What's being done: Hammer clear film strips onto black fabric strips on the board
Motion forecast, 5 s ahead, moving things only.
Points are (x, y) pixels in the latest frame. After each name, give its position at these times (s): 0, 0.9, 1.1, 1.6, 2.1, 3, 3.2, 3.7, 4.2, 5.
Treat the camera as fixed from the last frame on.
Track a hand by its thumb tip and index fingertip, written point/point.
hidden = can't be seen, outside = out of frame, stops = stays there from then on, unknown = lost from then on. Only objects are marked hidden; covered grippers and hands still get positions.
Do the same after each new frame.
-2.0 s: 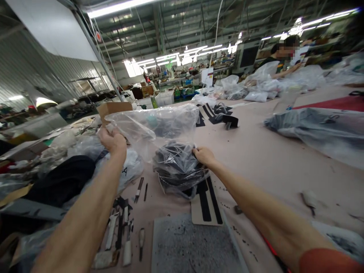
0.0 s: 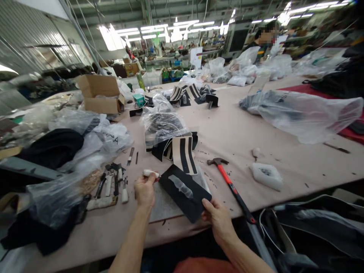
black fabric strip with film-wrapped handle: (185, 192) (193, 207) (193, 207) (193, 205) (195, 206) (195, 208) (196, 207) (194, 207) (195, 207) (202, 204)
red-handled claw hammer: (227, 182) (227, 182) (227, 182) (227, 182) (227, 182) (225, 163) (213, 183) (216, 182) (235, 184) (235, 184)
white-wrapped punch tool: (150, 174) (181, 186) (178, 184) (181, 176) (182, 177) (187, 180) (186, 180) (187, 181) (187, 181) (158, 170)
left hand: (155, 173)/(152, 173) (185, 188)/(186, 186) (182, 184)/(183, 183) (186, 176)/(182, 173) (187, 177)/(186, 177) (188, 182)/(191, 182) (188, 183)/(190, 183) (189, 183)/(191, 184) (189, 183)/(190, 182) (164, 168)/(162, 169)
right hand: (202, 199)/(204, 205) (193, 198)/(188, 194) (187, 197)/(188, 189) (187, 201)/(191, 189) (195, 197)/(194, 191) (229, 171)/(227, 180) (223, 188)/(230, 195) (224, 190)/(232, 196) (216, 198)/(207, 187) (202, 193)/(204, 185)

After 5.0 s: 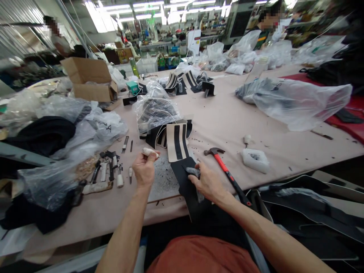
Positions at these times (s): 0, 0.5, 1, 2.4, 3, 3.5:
black fabric strip with film-wrapped handle: (192, 184) (184, 186) (187, 186) (189, 190) stops
red-handled claw hammer: (224, 169) (224, 169) (224, 169) (223, 171) (264, 118) (221, 166)
white-wrapped punch tool: (149, 153) (178, 160) (181, 161) (183, 165) (184, 164) (184, 167)
left hand: (154, 151)/(153, 153) (183, 161)/(181, 159) (183, 162)/(184, 163) (185, 167)/(187, 167) stops
right hand: (192, 175)/(195, 168) (183, 177)/(186, 171) (186, 176)/(185, 177) (219, 166)/(219, 171) (225, 151)/(223, 157) (222, 168)/(225, 175)

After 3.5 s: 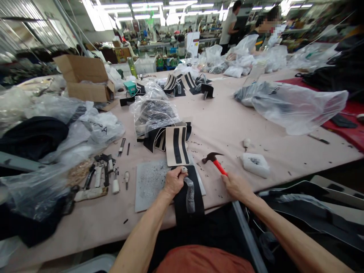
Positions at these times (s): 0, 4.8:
black fabric strip with beige striped side: (177, 146) (197, 180)
white-wrapped punch tool: (184, 171) (155, 201)
left hand: (185, 172)/(187, 172) (159, 204)/(161, 201)
right hand: (223, 173)/(226, 179) (176, 171)/(182, 171)

